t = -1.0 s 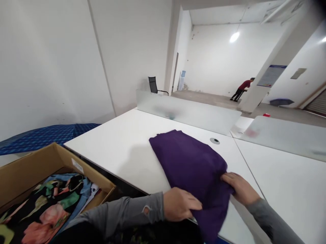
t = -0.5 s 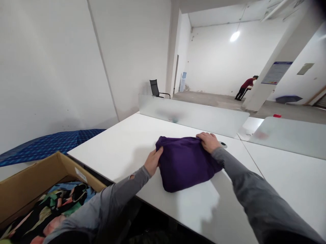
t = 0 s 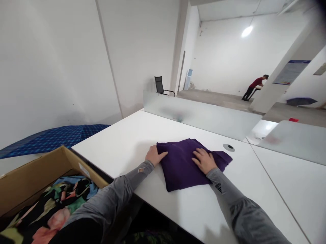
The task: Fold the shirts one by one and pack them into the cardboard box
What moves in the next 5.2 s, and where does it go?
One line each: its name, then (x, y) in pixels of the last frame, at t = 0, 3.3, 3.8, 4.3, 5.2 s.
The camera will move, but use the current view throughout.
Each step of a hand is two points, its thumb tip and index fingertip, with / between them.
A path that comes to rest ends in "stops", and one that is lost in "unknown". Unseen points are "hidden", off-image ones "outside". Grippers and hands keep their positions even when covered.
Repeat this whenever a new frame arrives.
purple shirt: (184, 164) outside outside outside outside
stack of folded clothes: (56, 207) (21, 164) (199, 212) outside outside
right hand: (194, 157)/(194, 152) outside/(45, 212) unknown

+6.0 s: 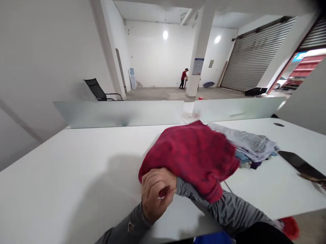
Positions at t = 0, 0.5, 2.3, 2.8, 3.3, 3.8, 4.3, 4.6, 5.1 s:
red plaid shirt: (191, 155) (164, 170) (145, 155) (145, 168) (148, 169) (144, 170) (149, 173) (157, 176) (154, 188)
left hand: (169, 187)/(166, 186) (144, 206)/(149, 199) (111, 108)/(110, 102) (124, 173)/(126, 169) (81, 138)/(84, 139) unknown
right hand: (170, 160)/(167, 156) (196, 184)/(196, 166) (175, 111)/(175, 114) (155, 154)/(151, 150) (190, 127)/(192, 125) (164, 170)/(159, 170) (181, 188)/(178, 190) (207, 188)/(200, 181) (197, 235)/(192, 226)

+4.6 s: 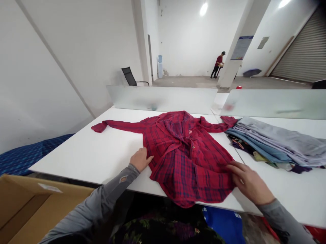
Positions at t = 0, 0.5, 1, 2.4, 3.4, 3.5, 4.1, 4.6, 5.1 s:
red plaid shirt: (183, 155) (182, 161) (181, 163) (179, 151) (178, 153) (176, 153) (177, 156) (179, 154) (184, 158)
left hand: (152, 156)/(148, 154) (131, 147)/(126, 148) (153, 210)/(157, 196) (149, 119)/(148, 116) (156, 120)/(155, 118) (159, 123)/(158, 120) (152, 123)/(151, 119) (162, 191)/(161, 184) (135, 194)/(132, 197)
right hand: (232, 176)/(224, 169) (216, 204)/(212, 197) (200, 220)/(187, 212) (205, 129)/(206, 126) (194, 124)/(196, 120) (188, 126)/(189, 122) (196, 122)/(196, 120) (188, 172)/(185, 164) (172, 167)/(178, 152)

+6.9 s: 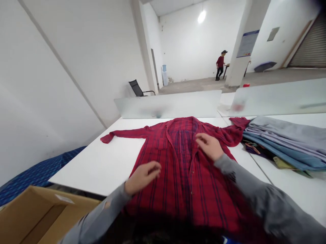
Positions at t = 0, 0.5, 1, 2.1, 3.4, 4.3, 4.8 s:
left hand: (158, 172)/(161, 172) (169, 129)/(168, 130) (180, 129)/(177, 127) (182, 125)/(179, 125) (178, 142)/(177, 138) (184, 157)/(187, 147) (185, 161)/(188, 155)
right hand: (200, 144)/(196, 143) (206, 140)/(203, 139) (204, 141)/(201, 140) (198, 143)/(193, 143) (186, 156)/(192, 158) (193, 153)/(196, 154) (182, 147)/(182, 149)

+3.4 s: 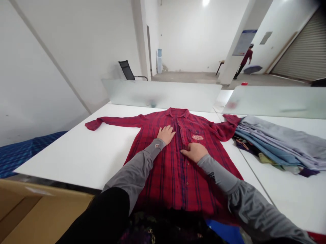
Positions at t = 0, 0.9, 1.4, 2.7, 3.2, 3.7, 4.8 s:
left hand: (176, 133)/(175, 129) (182, 149)/(185, 140) (182, 153)/(185, 147) (175, 120)/(176, 119) (178, 119)/(179, 118) (180, 120)/(179, 118) (174, 116)/(174, 115)
right hand: (183, 149)/(189, 150) (189, 146)/(192, 147) (180, 139)/(180, 141) (174, 151)/(173, 151) (174, 155)/(173, 154) (174, 156)/(173, 151) (173, 158)/(171, 154)

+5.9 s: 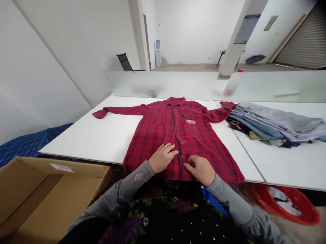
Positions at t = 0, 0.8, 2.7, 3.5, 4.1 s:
left hand: (172, 156)/(178, 153) (185, 168)/(180, 167) (188, 128)/(186, 121) (158, 112)/(160, 106) (153, 103)/(151, 102)
right hand: (186, 162)/(189, 166) (185, 158)/(187, 162) (212, 84)/(208, 87) (190, 120)/(190, 117) (191, 118)/(190, 116)

